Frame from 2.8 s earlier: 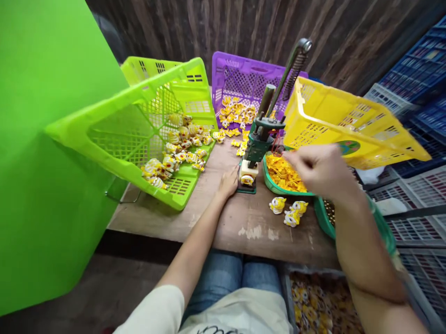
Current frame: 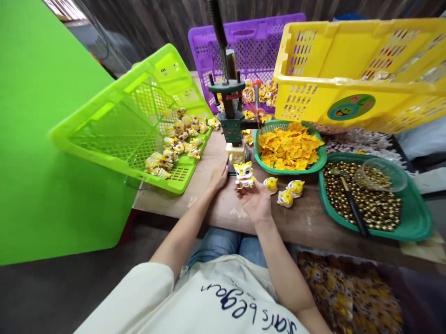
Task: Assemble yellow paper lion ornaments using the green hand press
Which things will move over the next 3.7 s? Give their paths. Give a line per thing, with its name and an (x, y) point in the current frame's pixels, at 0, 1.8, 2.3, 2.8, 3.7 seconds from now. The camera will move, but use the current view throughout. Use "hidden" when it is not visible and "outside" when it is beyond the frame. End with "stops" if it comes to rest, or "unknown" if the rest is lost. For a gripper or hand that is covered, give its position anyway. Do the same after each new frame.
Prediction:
yellow and white lion ornament: (244, 175) (251, 188) (251, 188) (251, 188) (261, 191)

